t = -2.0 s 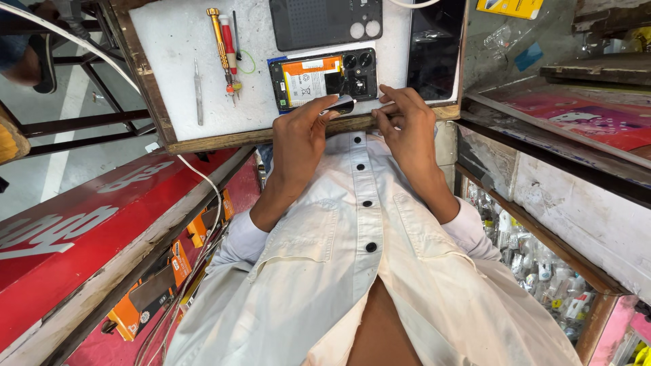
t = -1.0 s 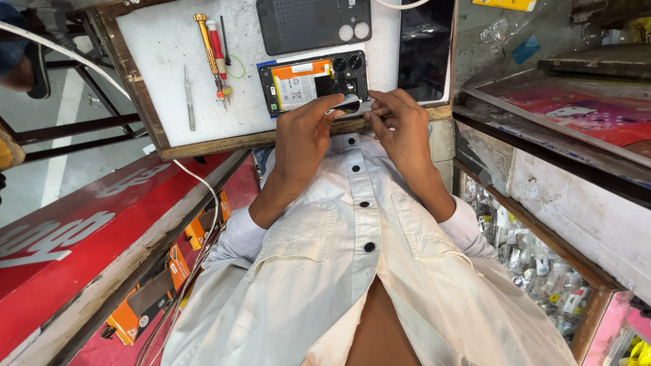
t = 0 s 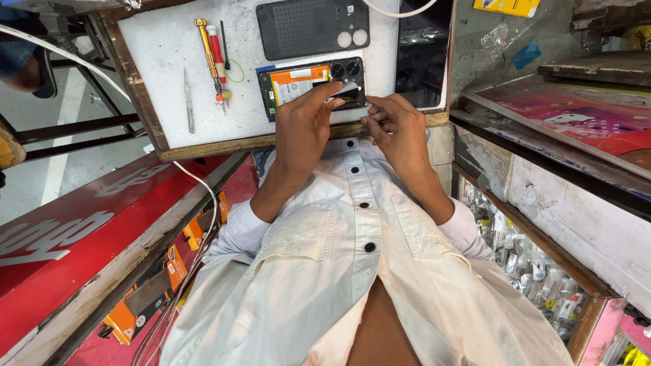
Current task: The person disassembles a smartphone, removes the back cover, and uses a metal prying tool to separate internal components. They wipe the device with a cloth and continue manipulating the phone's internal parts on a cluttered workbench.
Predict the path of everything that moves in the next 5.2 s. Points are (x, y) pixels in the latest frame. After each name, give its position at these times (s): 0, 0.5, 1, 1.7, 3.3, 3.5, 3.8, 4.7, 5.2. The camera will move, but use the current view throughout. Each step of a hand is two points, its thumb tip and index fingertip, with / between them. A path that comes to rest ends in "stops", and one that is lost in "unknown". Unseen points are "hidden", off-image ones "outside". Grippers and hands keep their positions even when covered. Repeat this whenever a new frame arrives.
dark phone back cover: (312, 27) (312, 27) (312, 27) (312, 27) outside (285, 2) (367, 59) (349, 74) (349, 76)
small black and silver strip: (347, 90) (342, 82) (344, 68) (347, 62) hidden hidden hidden hidden hidden
left hand: (334, 99)/(337, 81) (324, 95)/(332, 73) (325, 83)/(332, 62) (328, 75)/(334, 53) (298, 2)/outside (263, 8)/outside (329, 81)/(333, 70) (334, 111)/(337, 80) (332, 113)/(336, 83)

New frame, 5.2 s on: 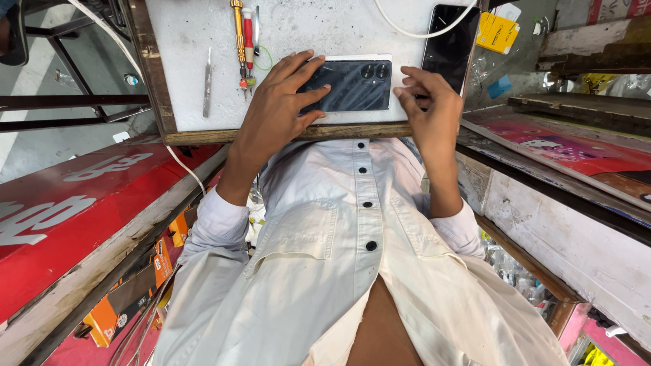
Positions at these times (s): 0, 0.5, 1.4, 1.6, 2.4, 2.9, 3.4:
left hand: (323, 119)/(330, 91) (323, 118)/(327, 89) (319, 97)/(315, 73) (304, 100)/(299, 75) (311, 101)/(305, 76) (307, 103)/(301, 75) (343, 96)/(347, 70)
right hand: (395, 93)/(404, 69) (373, 107)/(389, 64) (363, 107)/(362, 72) (363, 106)/(356, 71) (362, 102)/(358, 67) (360, 104)/(355, 69) (356, 101)/(362, 66)

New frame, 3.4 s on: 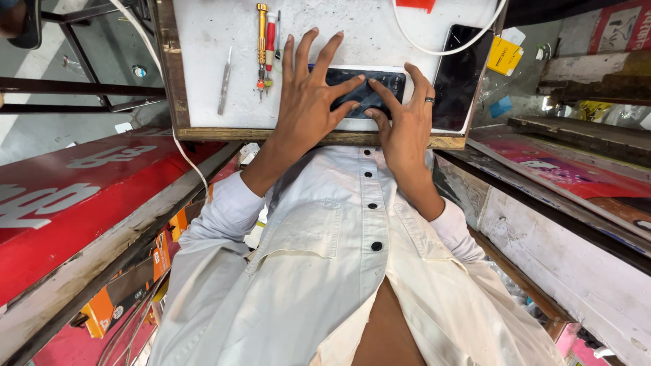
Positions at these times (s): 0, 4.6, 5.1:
dark phone back cover: (356, 94) (333, 100) (333, 100)
pink floral cloth: hidden outside (194, 23)
left hand: (355, 106)/(361, 81) outside (177, 45)/(93, 34)

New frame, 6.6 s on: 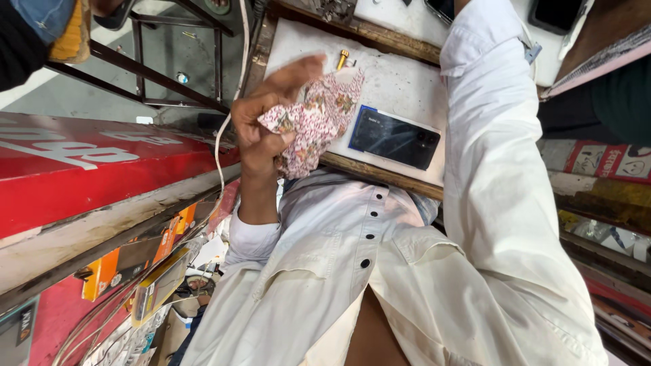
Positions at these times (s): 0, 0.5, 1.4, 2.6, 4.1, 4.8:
pink floral cloth: (313, 117) (314, 119) (309, 118) (293, 131) (337, 111) (346, 110)
clear spray bottle: hidden hidden (355, 135) (390, 80) (397, 76) (397, 76)
left hand: (290, 129)/(302, 103) (300, 100)/(286, 92) (318, 91)/(315, 77) (351, 121)/(356, 108) (413, 148)/(422, 143) (409, 174)/(410, 169)

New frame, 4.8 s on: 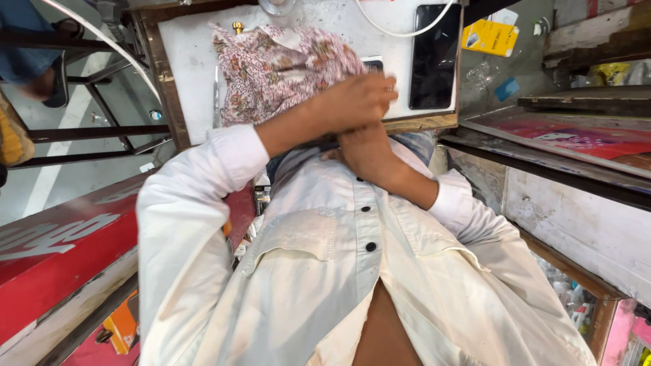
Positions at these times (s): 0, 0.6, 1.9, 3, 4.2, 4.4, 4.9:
smartphone with orange battery: (343, 88) (343, 88) (343, 88) (343, 88) (334, 90) (335, 88) (347, 60)
dark phone back cover: (350, 93) (350, 93) (350, 93) (350, 93) (318, 98) (318, 95) hidden
pink floral cloth: (280, 73) (264, 76) (233, 103) (223, 118) (199, 103) stops
left hand: (377, 108)/(376, 102) (355, 81)/(376, 75) (305, 128)/(308, 114) (295, 126)/(298, 96) (328, 120)/(329, 86) (330, 110)/(326, 85) (331, 83)/(324, 58)
right hand: (323, 160)/(337, 120) (336, 128)/(334, 108) (368, 89)/(350, 58) (341, 112)/(316, 91) (354, 113)/(344, 90) (366, 105)/(355, 85) (383, 59)/(382, 35)

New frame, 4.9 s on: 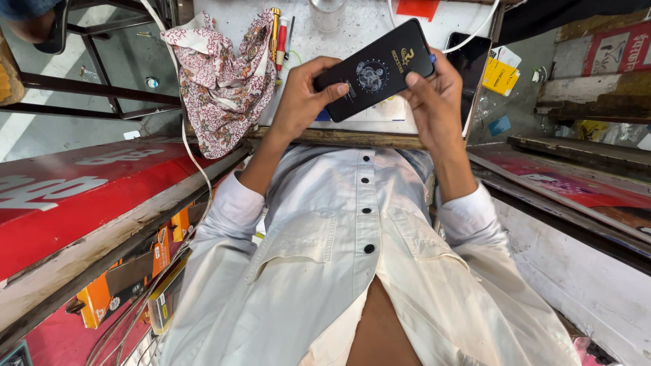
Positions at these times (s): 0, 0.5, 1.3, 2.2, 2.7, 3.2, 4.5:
smartphone with orange battery: (374, 70) (374, 82) (357, 103) (357, 114) (360, 114) (357, 113) (365, 104)
left hand: (352, 88)/(348, 63) (357, 115)/(362, 52) (353, 140)/(352, 70) (353, 133)/(343, 137) (350, 132)/(345, 135) (351, 119)/(345, 120) (341, 112)/(355, 89)
right hand: (407, 75)/(409, 53) (424, 94)/(411, 76) (342, 144)/(352, 64) (348, 144)/(354, 78) (346, 148)/(357, 78) (345, 150)/(354, 78) (360, 144)/(348, 67)

